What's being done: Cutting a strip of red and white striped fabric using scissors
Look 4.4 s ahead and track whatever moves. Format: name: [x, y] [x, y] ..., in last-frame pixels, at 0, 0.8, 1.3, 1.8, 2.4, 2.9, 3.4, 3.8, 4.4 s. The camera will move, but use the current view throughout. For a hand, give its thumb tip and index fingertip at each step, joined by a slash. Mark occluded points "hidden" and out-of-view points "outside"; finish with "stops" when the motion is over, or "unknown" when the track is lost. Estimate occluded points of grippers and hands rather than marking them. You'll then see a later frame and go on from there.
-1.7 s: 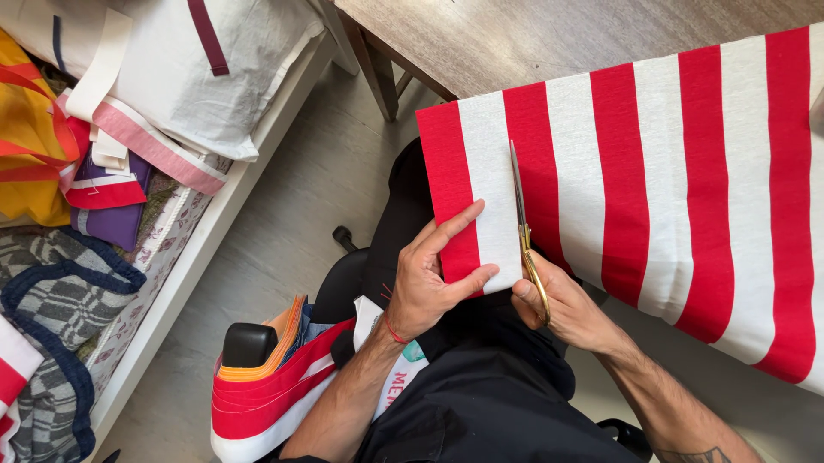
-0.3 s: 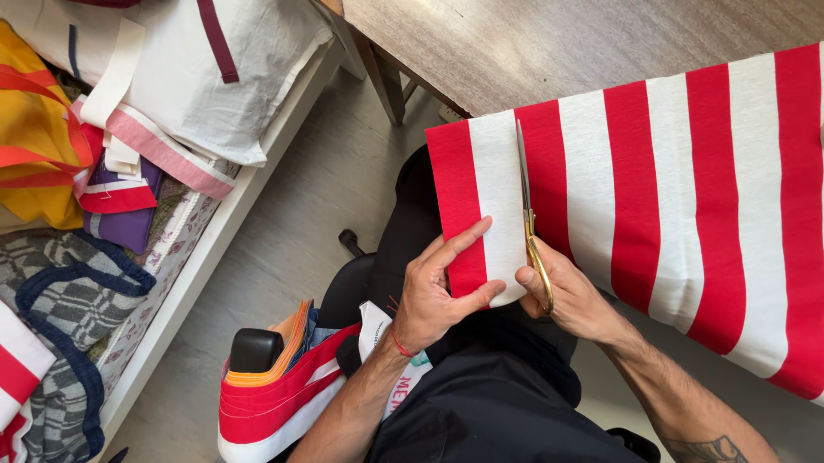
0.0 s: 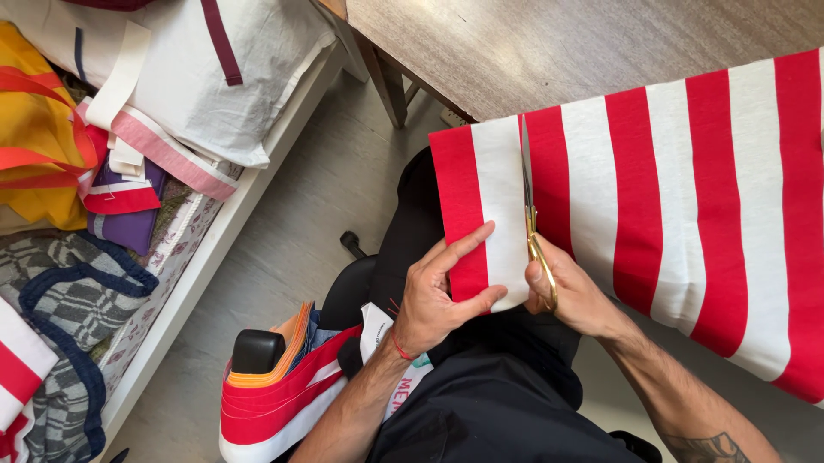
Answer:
gold-handled scissors: [530, 219] [532, 202] [533, 196] [473, 266] [402, 356] [535, 401] [346, 376] [308, 385] [302, 384]
large red and white striped fabric: [676, 208] [677, 211] [635, 220] stops
red and white fabric strip: [480, 208] [485, 218] [476, 219] [352, 301] outside [479, 455] outside [270, 398] [279, 438]
left hand: [504, 292]/[488, 225] [504, 296]/[488, 228] [499, 295]/[481, 231] [374, 311]/[298, 258] outside outside/[455, 427] outside [194, 400]/[177, 418] [230, 414]/[175, 427]
right hand: [518, 256]/[510, 271] [519, 244]/[510, 255] [513, 243]/[511, 250] [450, 337]/[465, 289] [379, 400]/[384, 371] [474, 451]/[488, 408] [360, 438]/[355, 395] [337, 375]/[322, 366] [294, 427]/[308, 389]

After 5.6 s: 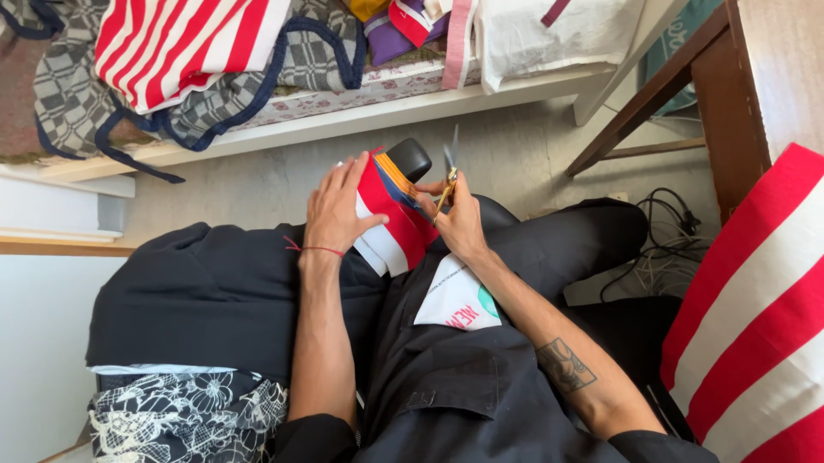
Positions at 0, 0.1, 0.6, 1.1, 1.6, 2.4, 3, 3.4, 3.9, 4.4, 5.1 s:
gold-handled scissors: [452, 177] [462, 171] [494, 178] [669, 385] outside [612, 401] [575, 379] [554, 390] [552, 381] [545, 361] [537, 362]
large red and white striped fabric: [757, 309] [757, 309] [757, 309] [757, 309] outside outside [771, 345] [755, 328] [752, 338] [742, 338] [720, 341]
left hand: [388, 216]/[363, 152] [386, 211]/[361, 155] [412, 175]/[345, 86] [637, 283]/[656, 200] [710, 271]/[706, 266] [614, 269]/[616, 252] [616, 258]/[633, 269] [588, 303]/[597, 305] [607, 320]/[570, 324] [597, 325]/[561, 320] [595, 327]/[568, 327]
right hand: [416, 194]/[439, 191] [421, 194]/[443, 196] [457, 195]/[464, 200] [576, 389]/[610, 382] outside/[654, 449] [584, 404]/[588, 377] [559, 400]/[533, 391] [520, 407]/[517, 415] [523, 392]/[510, 394] [516, 371]/[506, 370] [510, 371]/[500, 371]

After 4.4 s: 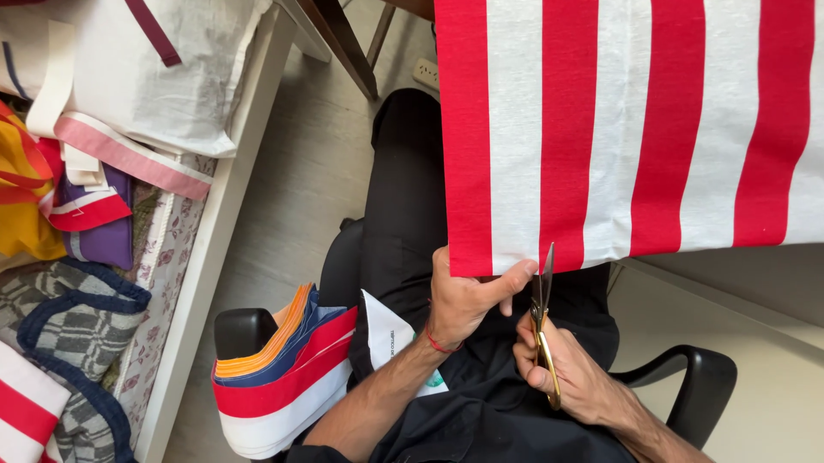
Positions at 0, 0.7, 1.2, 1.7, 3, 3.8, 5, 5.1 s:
gold-handled scissors: [539, 315] [536, 318] [537, 319] [537, 317] [541, 296] [541, 291] [544, 275] [544, 275]
large red and white striped fabric: [624, 129] [614, 144] [616, 147] [613, 147] [619, 146] [616, 143] [613, 133] [613, 133]
left hand: [531, 263]/[507, 297] [532, 265]/[518, 289] [532, 264]/[525, 280] [533, 264]/[527, 273] [532, 272]/[489, 286] [528, 268]/[486, 283] [530, 269]/[497, 278] [529, 270]/[496, 278]
right hand: [536, 375]/[528, 350] [532, 373]/[526, 352] [533, 374]/[528, 356] [530, 372]/[530, 361] [537, 358]/[527, 344] [525, 347]/[528, 342] [530, 325]/[507, 294] [530, 324]/[507, 293]

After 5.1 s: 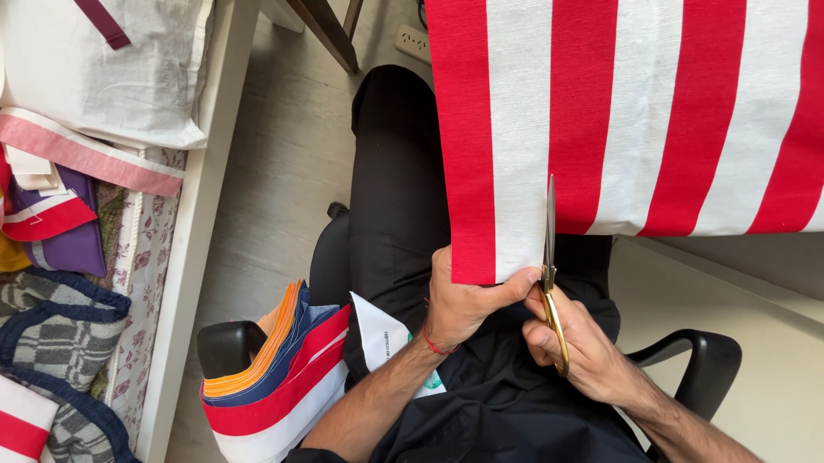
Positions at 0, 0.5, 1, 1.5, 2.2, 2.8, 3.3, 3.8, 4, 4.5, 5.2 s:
gold-handled scissors: [547, 277] [548, 276] [549, 273] [557, 258] [554, 257] [554, 254] [546, 244] [544, 237] [545, 234] [550, 223] [550, 217]
large red and white striped fabric: [624, 122] [626, 122] [636, 110] [637, 106] [639, 107] [643, 97] [712, 38] outside outside stops
left hand: [532, 273]/[497, 283] [533, 271]/[492, 283] [526, 220]/[492, 142] [537, 232]/[513, 146] [536, 233]/[510, 145] [535, 238]/[511, 150] stops
right hand: [535, 332]/[508, 292] [529, 327]/[515, 306] [533, 322]/[540, 325] [549, 315]/[527, 302] [540, 310]/[513, 287] [541, 312]/[512, 286] [531, 299]/[503, 267] [522, 290]/[504, 276] [533, 290]/[506, 275] [544, 286]/[512, 270] [539, 274]/[512, 258]

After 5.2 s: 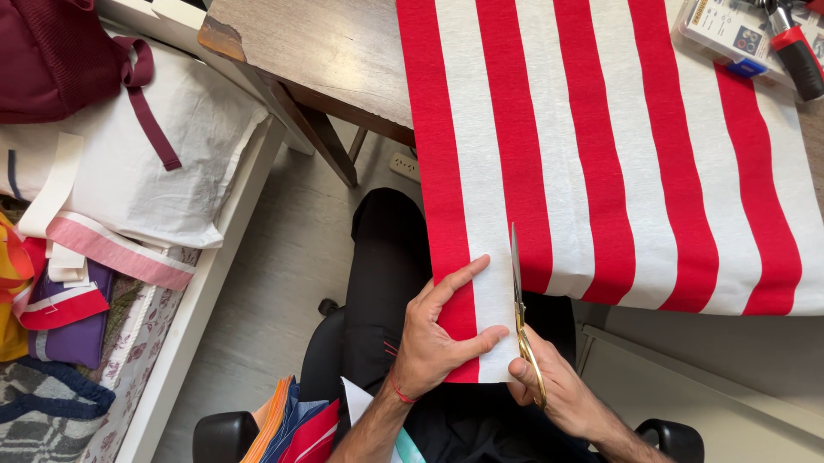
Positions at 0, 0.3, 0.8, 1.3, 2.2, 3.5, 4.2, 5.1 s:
gold-handled scissors: [519, 311] [518, 310] [518, 309] [522, 293] [520, 287] [512, 267] [511, 264] [515, 252]
large red and white striped fabric: [615, 161] [616, 161] [615, 161] [617, 161] [609, 147] [604, 139] stops
right hand: [512, 362]/[490, 349] [511, 361]/[490, 350] [503, 355]/[492, 352] [520, 345]/[487, 306] [505, 332]/[488, 322] [502, 315]/[480, 297] [493, 310]/[485, 309] [502, 299]/[490, 297]

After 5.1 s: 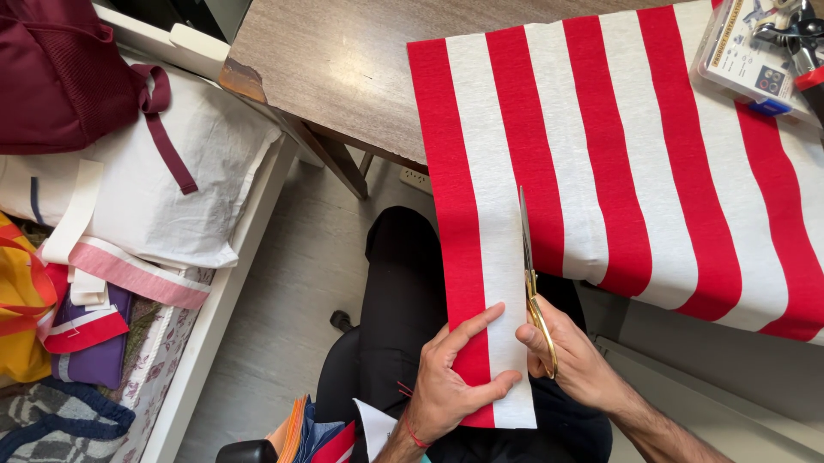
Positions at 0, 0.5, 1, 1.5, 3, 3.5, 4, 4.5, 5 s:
gold-handled scissors: [530, 279] [529, 275] [528, 261] [524, 255] [521, 235] [525, 262] [544, 306] [530, 262] [532, 246]
large red and white striped fabric: [624, 174] [625, 172] [626, 168] [627, 164] [631, 160] [647, 154] [652, 151] [664, 158] [657, 158]
left hand: [518, 375]/[498, 306] [516, 373]/[497, 305] [516, 376]/[497, 307] [513, 372]/[495, 304] [515, 374]/[495, 305] [481, 256]/[458, 207] [493, 228]/[462, 151] [503, 246]/[467, 170] [509, 265]/[472, 191]
right hand: [519, 329]/[506, 322] [513, 321]/[505, 324] [524, 307]/[500, 311] [514, 300]/[522, 316] [517, 272]/[489, 280] [544, 306]/[529, 323] [568, 354]/[547, 364] [532, 299]/[505, 307] [534, 287]/[488, 275]

